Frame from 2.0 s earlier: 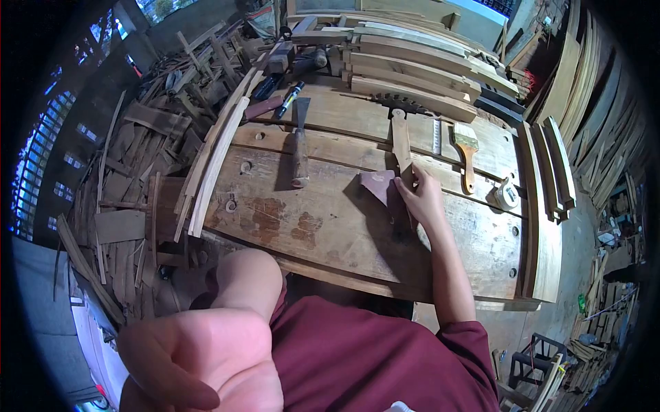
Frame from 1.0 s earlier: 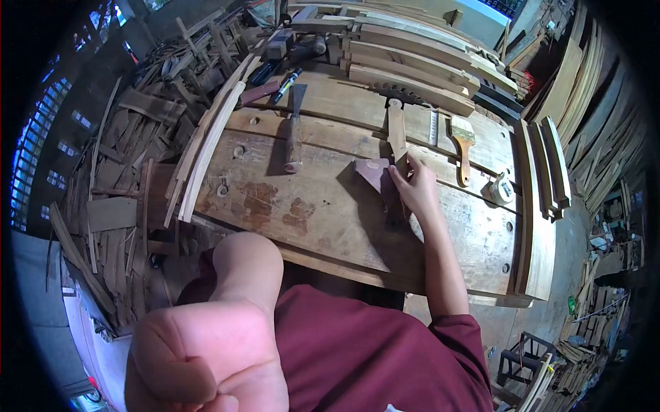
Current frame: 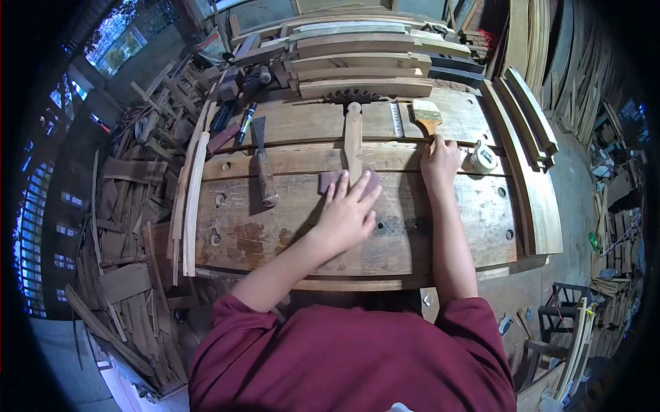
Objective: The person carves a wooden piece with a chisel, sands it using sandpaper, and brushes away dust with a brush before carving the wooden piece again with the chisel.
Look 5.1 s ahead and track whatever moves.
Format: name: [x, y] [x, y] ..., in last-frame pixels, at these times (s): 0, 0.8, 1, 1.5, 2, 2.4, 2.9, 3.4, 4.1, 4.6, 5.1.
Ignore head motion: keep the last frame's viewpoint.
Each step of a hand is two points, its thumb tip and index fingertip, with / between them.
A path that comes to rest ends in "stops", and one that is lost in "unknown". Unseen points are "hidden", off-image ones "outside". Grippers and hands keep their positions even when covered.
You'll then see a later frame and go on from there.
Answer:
carved knife-shaped wooden piece: [354, 154] [343, 159] [358, 163] [354, 164] [347, 164] [344, 156] [336, 175] [335, 177] [345, 185] [335, 192] [333, 203]
orange-handled paintbrush: [430, 124] [412, 131] [393, 141] [399, 141] [403, 145] [367, 173] [406, 136] [407, 139] [414, 140] [425, 116] [386, 101]
purple sandpaper sheet: [340, 182] [305, 198] stops
left hand: [373, 215]/[378, 190] [333, 209]/[339, 182] [355, 223]/[359, 195] [345, 225]/[352, 198] [331, 225]/[345, 214] [313, 215]/[324, 205] [290, 225]/[305, 221] [294, 224]/[308, 215] [301, 215]/[311, 209] [303, 232]/[307, 220] [294, 244]/[301, 235]
right hand: [427, 149]/[437, 136] [410, 149]/[420, 143] [396, 161]/[400, 147] [405, 164]/[404, 145] [409, 139]/[403, 137] [392, 154]/[383, 152] [421, 131]/[416, 129] [422, 132]/[419, 131] [431, 132]/[429, 130] [430, 133]/[422, 122] [388, 102]/[383, 97]

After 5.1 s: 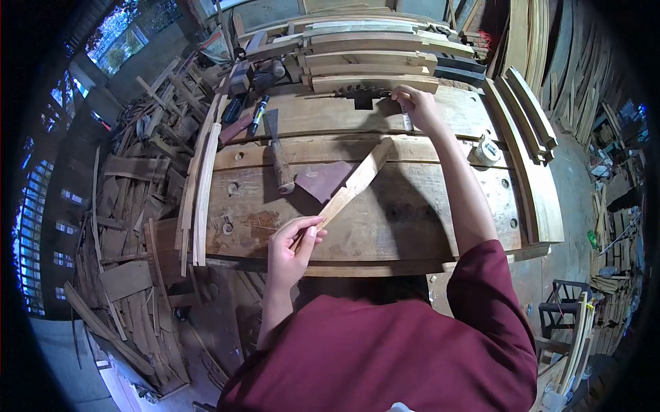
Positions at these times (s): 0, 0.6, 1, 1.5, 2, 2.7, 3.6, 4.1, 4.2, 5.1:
carved knife-shaped wooden piece: [352, 187] [355, 192] [357, 194] [360, 195] [368, 201] [337, 193] [319, 136] [323, 136] [333, 146] [349, 138]
orange-handled paintbrush: [397, 96] [395, 98] [389, 102] [383, 99] [396, 117] [455, 113] [394, 110] [396, 109] [399, 109] [434, 112]
left hand: [313, 228]/[320, 219] [317, 233]/[325, 225] [320, 235]/[327, 228] [325, 240]/[329, 230] [317, 233]/[318, 223] [274, 220]/[277, 212] [252, 209]/[260, 192] [254, 208]/[261, 191] [268, 197]/[276, 186] [277, 216]/[282, 197]
right hand: [399, 96]/[394, 92] [401, 100]/[396, 95] [395, 100]/[389, 95] [406, 93]/[403, 89] [421, 103]/[417, 98] [471, 105]/[466, 105] [440, 109]/[426, 111] [438, 111]/[430, 113] [439, 111]/[431, 114] [454, 114]/[451, 115]

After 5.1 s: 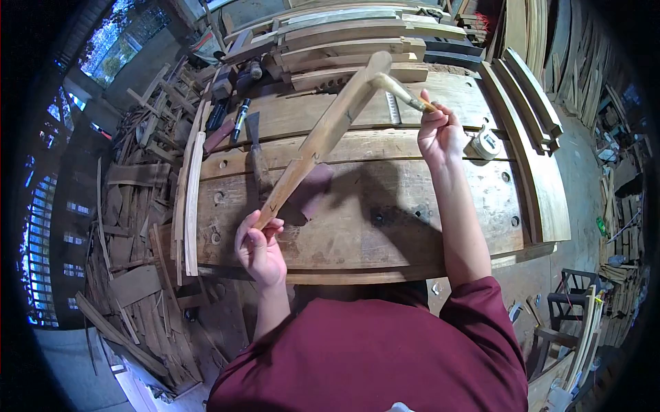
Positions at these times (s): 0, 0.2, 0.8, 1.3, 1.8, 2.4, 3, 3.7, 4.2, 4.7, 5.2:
carved knife-shaped wooden piece: [319, 143] [300, 134] [312, 142] [320, 139] [280, 153] [275, 151] [350, 149] [361, 148] [356, 161] stops
orange-handled paintbrush: [417, 104] [402, 101] [393, 112] [355, 145] [418, 102] [424, 103] [421, 112] stops
left hand: [248, 232]/[253, 211] [227, 235]/[231, 212] [241, 237]/[245, 213] [250, 229]/[253, 207] [215, 240]/[219, 219] [231, 230]/[233, 211] [323, 237]/[329, 217] [305, 245]/[317, 231] [279, 236]/[289, 230] [286, 219]/[291, 215] [287, 221]/[292, 218]
right hand: [442, 104]/[438, 106] [432, 107]/[428, 108] [426, 107]/[422, 109] [399, 115]/[392, 122] [451, 101]/[441, 102] [445, 112]/[440, 105] [357, 133]/[364, 105] [378, 133]/[355, 118] [413, 103]/[396, 100] [368, 134]/[369, 121] [401, 108]/[392, 108]

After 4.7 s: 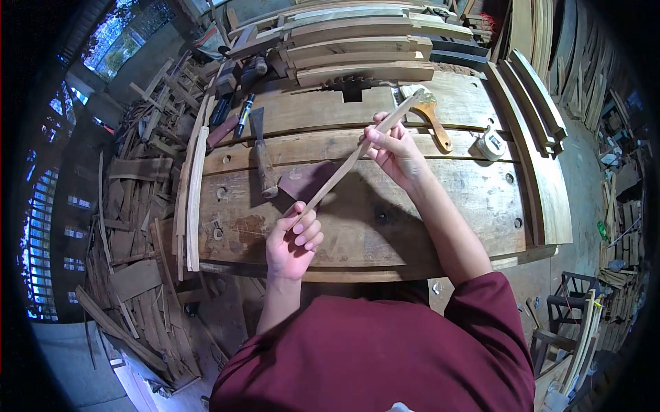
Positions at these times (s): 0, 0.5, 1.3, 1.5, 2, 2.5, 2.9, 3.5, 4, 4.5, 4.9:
carved knife-shaped wooden piece: [355, 157] [359, 160] [361, 140] [368, 115] [366, 112] [346, 132] [340, 129] [397, 144] [354, 116] [358, 99] [361, 91]
wooden-handled chisel: [262, 152] [262, 152] [262, 152] [262, 152] [259, 154] [261, 155] [235, 135] [233, 132] [249, 91] [261, 74] [245, 73]
left hand: [291, 216]/[295, 211] [292, 218]/[296, 215] [260, 179]/[263, 164] [271, 124]/[263, 116] [254, 178]/[276, 163] [263, 180]/[275, 166] [255, 132]/[246, 125] [231, 74]/[205, 79] [230, 31]/[208, 35] [239, 29]/[220, 33] [223, 26]/[227, 33]
right hand: [375, 132]/[376, 119] [409, 107]/[399, 106] [432, 100]/[419, 99] [450, 99]/[434, 91] [405, 114]/[401, 108] [353, 154]/[357, 144] [352, 146]/[347, 133] [471, 96]/[461, 140] [351, 34]/[386, 84] [370, 20]/[385, 71] [394, 10]/[406, 58]

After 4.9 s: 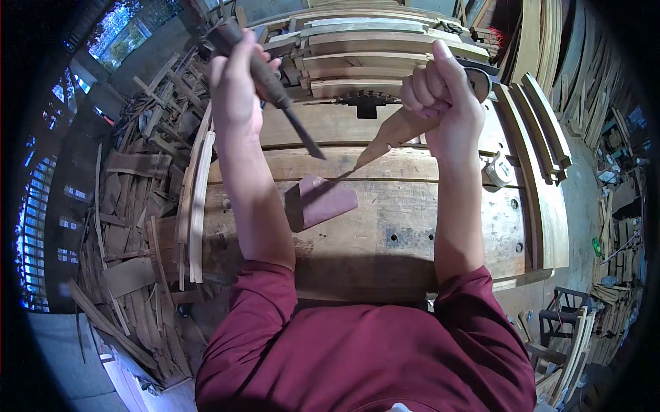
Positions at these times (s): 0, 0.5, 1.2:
carved knife-shaped wooden piece: [400, 128] [393, 134] [394, 143]
wooden-handled chisel: [272, 90] [281, 113] [304, 112]
left hand: [248, 31]/[250, 38] [274, 30]/[253, 35] [227, 8]/[208, 35]
right hand: [446, 47]/[448, 98] [427, 51]/[433, 105] [406, 58]/[413, 116]

